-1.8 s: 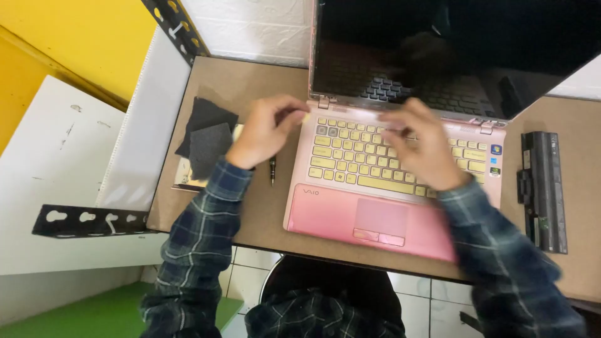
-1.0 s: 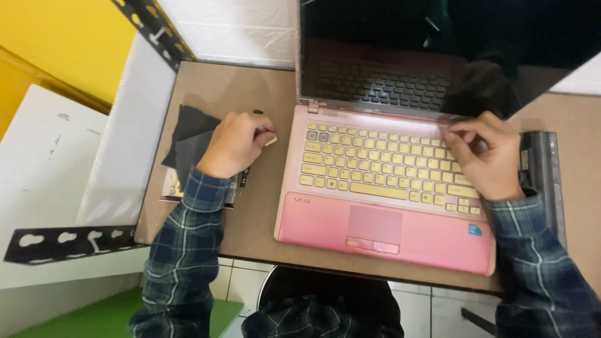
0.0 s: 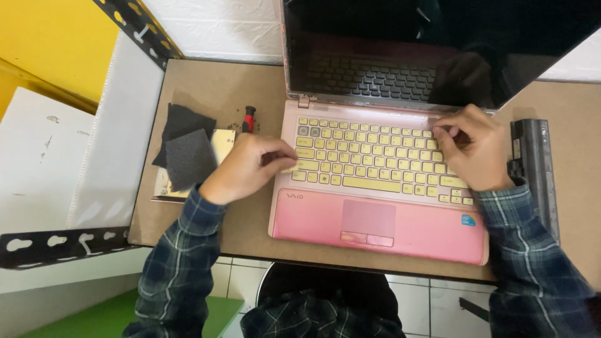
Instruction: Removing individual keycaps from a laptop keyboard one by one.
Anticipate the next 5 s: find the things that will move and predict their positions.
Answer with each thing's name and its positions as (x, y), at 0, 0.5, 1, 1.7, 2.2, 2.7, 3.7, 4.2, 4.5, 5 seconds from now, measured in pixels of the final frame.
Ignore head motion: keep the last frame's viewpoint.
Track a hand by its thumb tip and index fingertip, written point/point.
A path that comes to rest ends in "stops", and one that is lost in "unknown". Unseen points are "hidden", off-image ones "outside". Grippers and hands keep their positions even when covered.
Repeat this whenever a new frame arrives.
pale yellow keycap: (289, 168) (262, 146) (262, 145) (261, 146) hidden hidden hidden hidden hidden (274, 149)
pale yellow keycap: (326, 133) (326, 133) (326, 133) (326, 133) (326, 133) (326, 134) (328, 134) (328, 133) (326, 134) (309, 170)
left hand: (297, 163)/(298, 161) (262, 139)/(264, 146) (253, 131)/(258, 132) (260, 154)/(254, 146) (310, 143)/(304, 134) (329, 143)/(324, 133) (329, 132)/(323, 133) (324, 134)/(322, 130) (327, 136)/(322, 138) (303, 173)/(302, 180)

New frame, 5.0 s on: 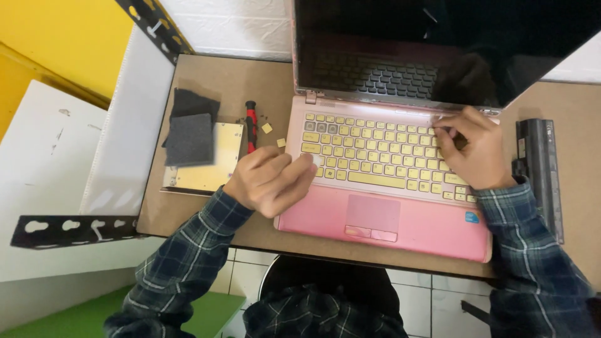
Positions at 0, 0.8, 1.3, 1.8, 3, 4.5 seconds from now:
pale yellow keycap: (316, 161) (269, 147) stops
pale yellow keycap: (344, 130) (344, 130) (344, 130) hidden (346, 131) (294, 147)
left hand: (311, 164)/(309, 170) (271, 139)/(268, 141) (344, 134)/(339, 128) (338, 133)/(341, 126) (348, 130)/(341, 130) (291, 146)/(295, 145)

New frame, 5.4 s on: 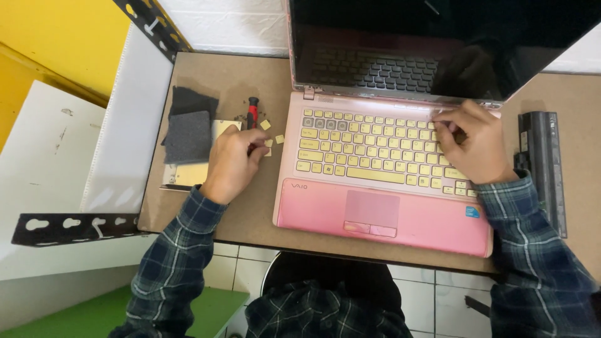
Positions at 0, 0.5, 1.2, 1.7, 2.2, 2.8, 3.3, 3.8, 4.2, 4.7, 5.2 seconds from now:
pale yellow keycap: (354, 127) (354, 127) (354, 127) hidden hidden (354, 128) (355, 128) (356, 148) (361, 176) (260, 148) (279, 141)
left hand: (265, 149)/(270, 139) (264, 134)/(263, 139) (357, 136)/(350, 123) (356, 133)/(350, 128) (352, 130)/(351, 120) (357, 131)/(350, 128) (357, 132)/(352, 135) (356, 158)/(351, 158) (355, 184)/(352, 191) (267, 147)/(269, 149) (282, 145)/(274, 144)

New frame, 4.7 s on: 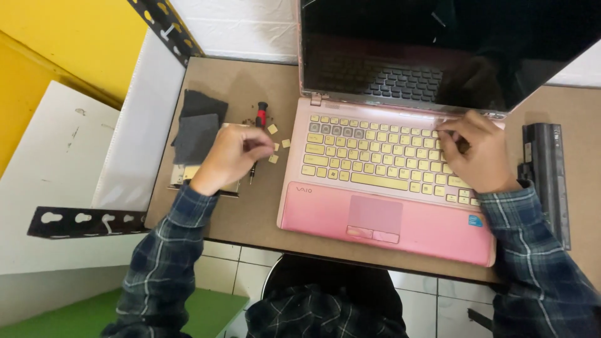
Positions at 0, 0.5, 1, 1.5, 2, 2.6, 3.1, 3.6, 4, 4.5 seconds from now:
pale yellow keycap: (268, 150) (286, 145) (267, 167) stops
pale yellow keycap: (371, 134) (371, 134) (371, 136) (370, 137) (371, 135) (366, 164) (308, 138) (270, 168) stops
red and black precision screwdriver: (257, 139) (265, 121) (259, 142) stops
left hand: (275, 149)/(276, 152) (290, 148)/(282, 147) (372, 147)/(373, 132) (372, 141)/(370, 140) (370, 139)/(369, 137) (360, 175)/(358, 177) (313, 144)/(310, 122) (270, 163)/(276, 161) (361, 141)/(375, 120) (383, 141)/(395, 126)

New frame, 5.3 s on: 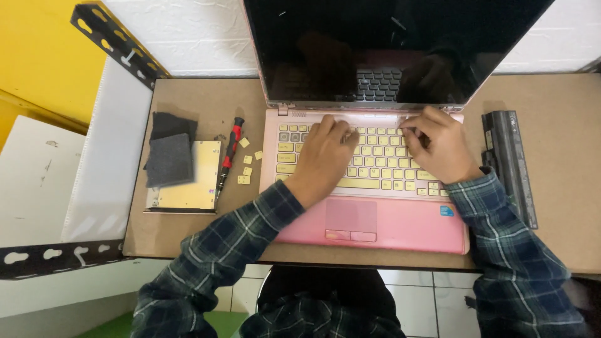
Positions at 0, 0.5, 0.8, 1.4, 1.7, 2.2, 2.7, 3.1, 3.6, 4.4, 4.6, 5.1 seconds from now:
pale yellow keycap: (350, 139) (350, 139) (351, 139) (351, 138) (351, 138) (350, 139) (351, 139) (370, 174) (249, 144) (236, 165) stops
left hand: (349, 149)/(355, 138) (349, 144)/(347, 135) (352, 143)/(348, 140) (348, 142)/(347, 136) (350, 141)/(348, 135) (350, 143)/(348, 144) (351, 134)/(350, 135) (361, 187)/(366, 186) (250, 143)/(249, 140) (363, 146)/(360, 136) stops

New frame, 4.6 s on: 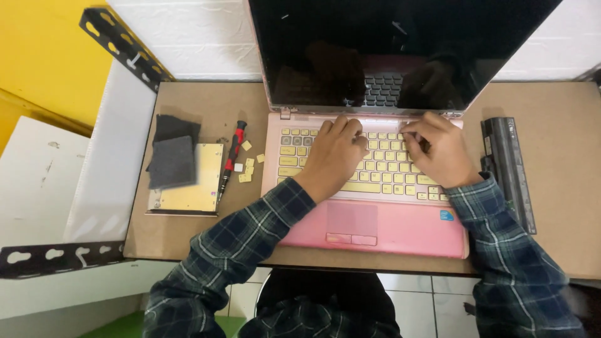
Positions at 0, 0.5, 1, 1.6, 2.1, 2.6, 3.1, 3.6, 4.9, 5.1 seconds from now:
pale yellow keycap: (363, 144) (363, 144) (364, 143) (362, 157) (245, 144) (241, 167) (244, 167) stops
red and black precision screwdriver: (231, 160) (231, 160) (231, 160) (231, 160) (231, 160) (231, 160) (231, 175) (232, 159) stops
left hand: (365, 150)/(362, 143) (365, 147)/(360, 142) (368, 147)/(363, 147) (359, 162)/(356, 167) (238, 150)/(244, 143) (248, 166)/(243, 171) (277, 128)/(279, 130) (367, 150)/(369, 141) (380, 148)/(375, 149) (373, 156)/(365, 162)

